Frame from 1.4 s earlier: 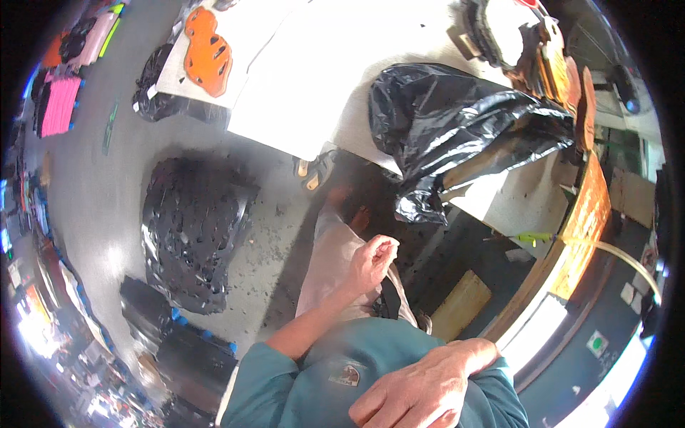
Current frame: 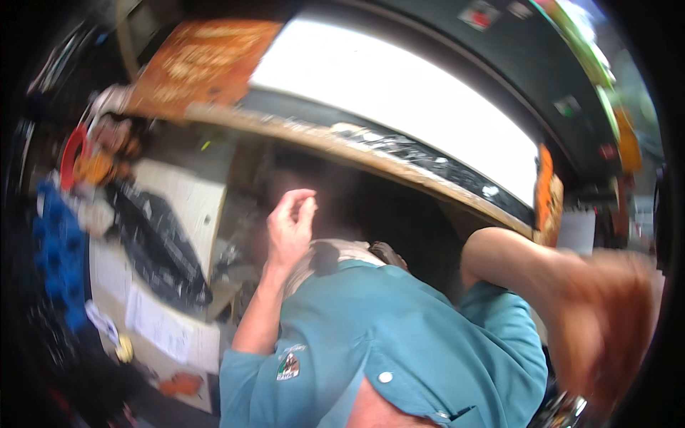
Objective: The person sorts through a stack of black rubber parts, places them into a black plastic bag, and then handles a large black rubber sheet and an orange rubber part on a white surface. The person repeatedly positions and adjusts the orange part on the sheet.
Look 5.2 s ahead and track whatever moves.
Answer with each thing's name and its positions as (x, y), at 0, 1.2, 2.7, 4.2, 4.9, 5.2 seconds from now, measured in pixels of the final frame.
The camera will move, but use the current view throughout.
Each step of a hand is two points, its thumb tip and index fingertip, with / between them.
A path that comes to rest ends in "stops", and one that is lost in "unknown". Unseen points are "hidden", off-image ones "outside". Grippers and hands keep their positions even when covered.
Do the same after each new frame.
orange cutting die: (544, 187) (539, 178) (537, 185) (501, 155) stops
left hand: (312, 201)/(312, 194) (478, 186)/(487, 162) (464, 149)/(471, 138) (464, 145)/(469, 139) unknown

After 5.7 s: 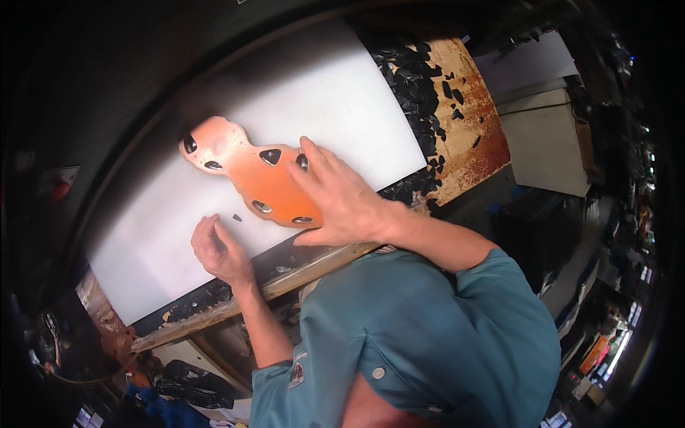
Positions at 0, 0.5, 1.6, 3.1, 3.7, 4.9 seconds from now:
orange cutting die: (257, 174) (290, 155) (366, 123) hidden hidden hidden
large black rubber sheet: hidden hidden (539, 231) (539, 231) (530, 231) (549, 246)
left hand: (218, 226)/(214, 218) (220, 225)/(214, 217) (340, 229)/(351, 229) (520, 194)/(513, 193) (522, 216)/(517, 211) (545, 239)/(533, 240)
right hand: (304, 237)/(291, 161) (345, 219)/(329, 153) (376, 280)/(377, 273) (513, 292)/(510, 291) (531, 282)/(531, 285) (560, 251)/(557, 253)

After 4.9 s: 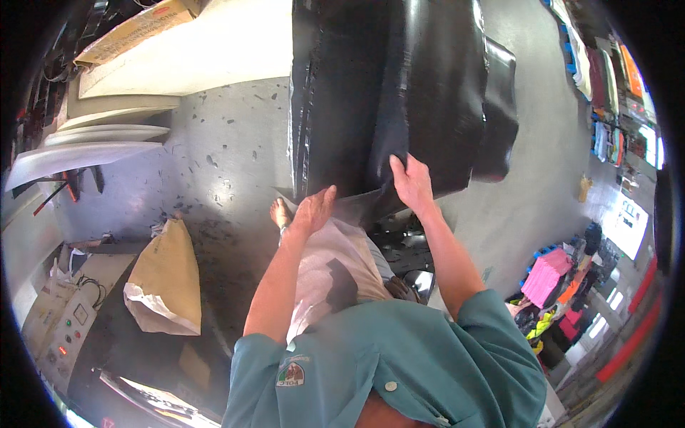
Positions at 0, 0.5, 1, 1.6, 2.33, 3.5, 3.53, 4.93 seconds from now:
large black rubber sheet: (412, 96) (422, 165) (481, 185) (394, 167) (347, 144) (351, 183) (351, 188) (253, 292)
left hand: (334, 190)/(330, 199) (366, 264)/(363, 268) (403, 313)/(415, 269) (294, 255)/(296, 234) (267, 258)/(259, 218) (228, 326)/(218, 309) (226, 335)/(215, 316) (261, 426)/(261, 421)
right hand: (394, 159)/(395, 162) (464, 209)/(457, 203) (483, 246)/(479, 236) (387, 241)/(388, 233) (428, 174)/(448, 176) (504, 218)/(501, 206) (512, 221)/(509, 208) (138, 309)/(143, 301)

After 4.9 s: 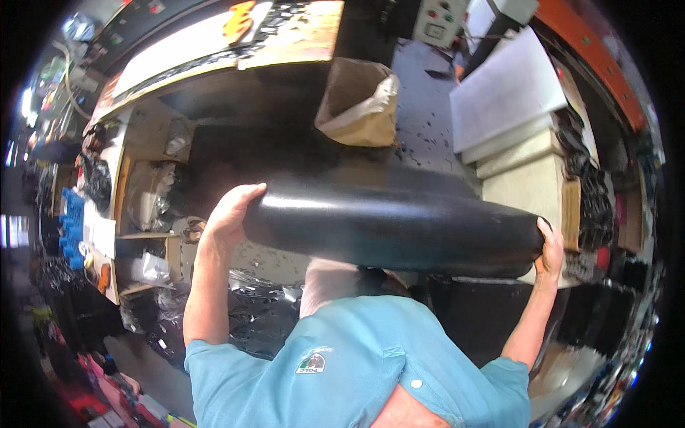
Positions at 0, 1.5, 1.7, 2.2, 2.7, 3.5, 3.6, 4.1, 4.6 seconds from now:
large black rubber sheet: (391, 228) (210, 101) (205, 98) (190, 80) (204, 69) (199, 82) (204, 77) (201, 77) (199, 74)
left hand: (260, 182)/(268, 188) (119, 166)/(129, 165) (117, 153)/(126, 147) (119, 100)/(125, 92) (143, 73)/(142, 75) (149, 61)/(148, 62) (153, 53)/(152, 55) (152, 49)/(151, 47) (143, 67)/(140, 64)
right hand: (542, 219)/(536, 217) (282, 109)/(286, 107) (274, 116)/(280, 111) (225, 73)/(234, 67) (229, 29)/(245, 33) (243, 22)/(259, 19) (249, 12)/(262, 10) (248, 15)/(265, 12) (256, 9)/(272, 13)

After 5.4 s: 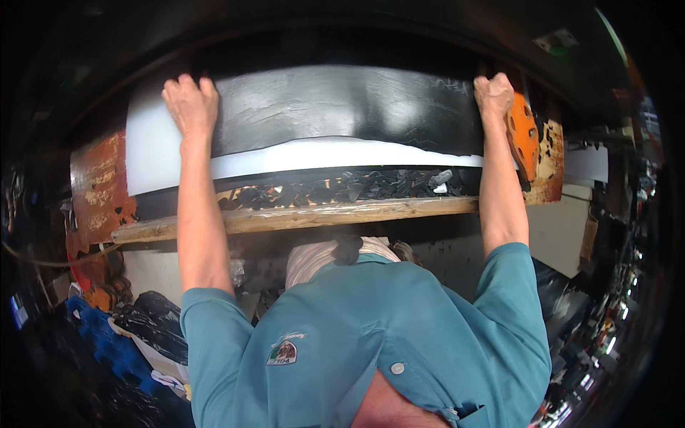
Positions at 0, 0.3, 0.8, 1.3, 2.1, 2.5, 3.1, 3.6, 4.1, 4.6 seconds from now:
orange cutting die: (521, 134) (521, 134) (521, 134) (521, 134) (507, 101) (513, 107) (290, 56) (240, 58) stops
left hand: (201, 78)/(188, 81) (228, 79)/(205, 69) (339, 113)/(333, 65) (359, 124)/(361, 74) (351, 123)/(355, 82) (264, 104)/(252, 74) (212, 106)/(202, 80) (204, 108)/(196, 80) (191, 107)/(187, 80) (191, 107)/(188, 81)
right hand: (484, 76)/(489, 82) (481, 71)/(492, 73) (428, 89)/(448, 66) (393, 123)/(411, 92) (497, 159)/(521, 115) (511, 153)/(523, 114) (285, 116)/(315, 54) (229, 102)/(248, 47) (236, 113)/(247, 61) (236, 117)/(246, 64)

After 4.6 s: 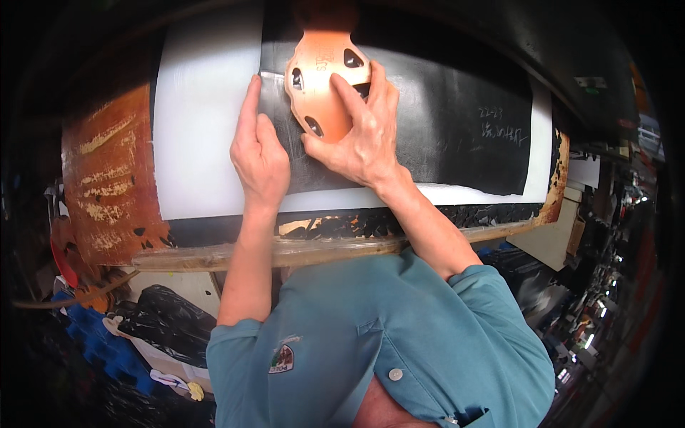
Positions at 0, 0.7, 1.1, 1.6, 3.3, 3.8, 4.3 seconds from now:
orange cutting die: (325, 73) (320, 97) (320, 97) (320, 97) (320, 97) (317, 67) (405, 70)
left hand: (260, 118)/(255, 81) (318, 221)/(312, 232) (307, 206)/(298, 217) (326, 210)/(312, 222) unknown
right hand: (315, 136)/(336, 78) (434, 159)/(438, 150) (596, 172)/(587, 167) (479, 188)/(477, 193) (485, 199)/(481, 208) (302, 137)/(342, 67) (439, 131)/(416, 77)

